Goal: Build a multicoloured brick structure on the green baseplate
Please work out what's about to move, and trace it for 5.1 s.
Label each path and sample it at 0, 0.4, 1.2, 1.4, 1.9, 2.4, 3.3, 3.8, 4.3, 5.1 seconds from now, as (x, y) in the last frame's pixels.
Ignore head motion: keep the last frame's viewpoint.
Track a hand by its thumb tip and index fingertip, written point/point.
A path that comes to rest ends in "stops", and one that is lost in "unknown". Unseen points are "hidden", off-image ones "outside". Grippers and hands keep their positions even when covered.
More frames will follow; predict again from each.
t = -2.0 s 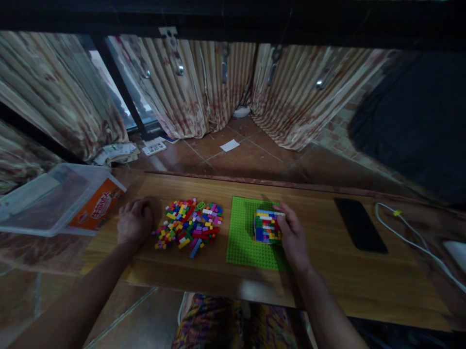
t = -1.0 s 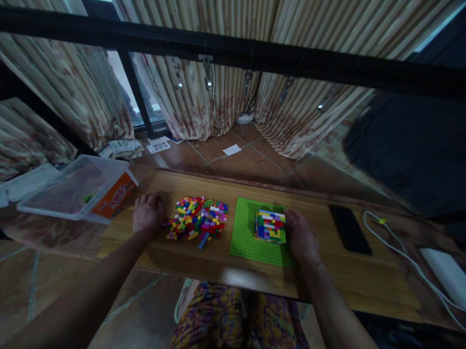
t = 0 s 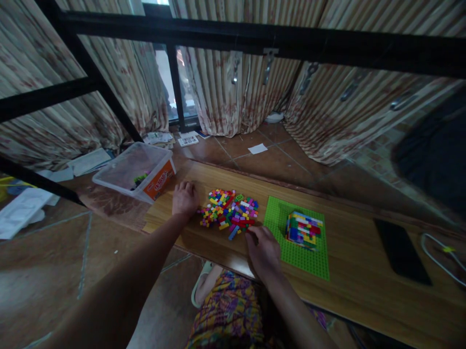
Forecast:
small purple brick: hidden hidden hidden hidden hidden hidden hidden hidden (255, 201) (255, 211)
right hand: (251, 234)/(246, 231) (260, 238)/(254, 238) (324, 237)/(321, 236) (267, 243)/(261, 242) (254, 228)/(248, 226) (256, 222)/(250, 221) (253, 208)/(250, 207) (252, 208)/(249, 210) (260, 211)/(255, 211) (252, 210)/(249, 210)

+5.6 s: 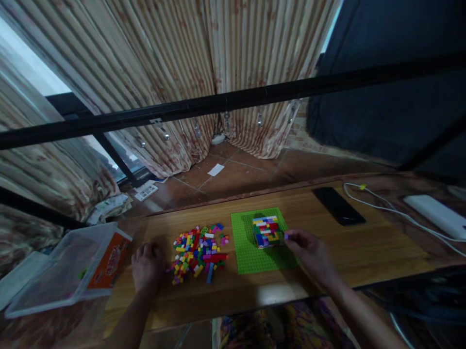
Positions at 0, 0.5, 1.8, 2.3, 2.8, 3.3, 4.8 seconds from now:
small purple brick: (287, 236) (283, 225) (278, 225) (278, 221) (276, 220) (274, 221) hidden
right hand: (285, 239)/(283, 236) (283, 228)/(279, 224) (279, 227)/(275, 225) (282, 219)/(275, 225) (276, 218)/(272, 223) (274, 219)/(271, 223) (260, 251)/(254, 221)

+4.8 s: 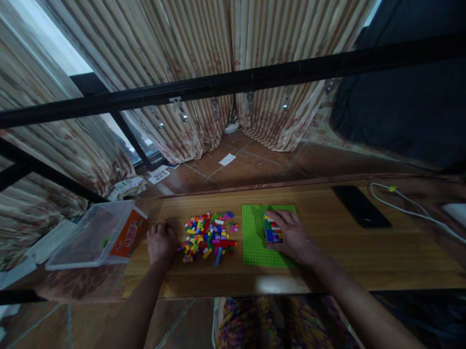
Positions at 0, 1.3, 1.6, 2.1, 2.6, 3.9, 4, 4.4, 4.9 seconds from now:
small dark green brick: hidden hidden hidden hidden (230, 248) (279, 219) stops
right hand: (270, 242)/(266, 212) (217, 265)/(214, 260) (221, 262)/(216, 259) (223, 262)/(220, 262) (238, 249)/(233, 247) (283, 225)/(281, 222) (282, 224)/(280, 222) (282, 223)/(279, 220) (278, 219)/(279, 211)

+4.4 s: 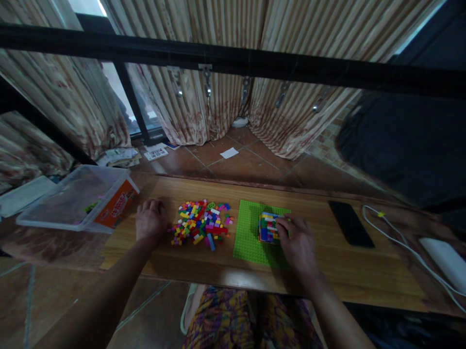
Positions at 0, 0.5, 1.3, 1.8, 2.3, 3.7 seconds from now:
right hand: (279, 225)/(275, 221) (275, 220)/(277, 213) (275, 219)/(277, 214) (270, 234)/(266, 230) (230, 238)/(226, 238) (280, 226)/(278, 224)

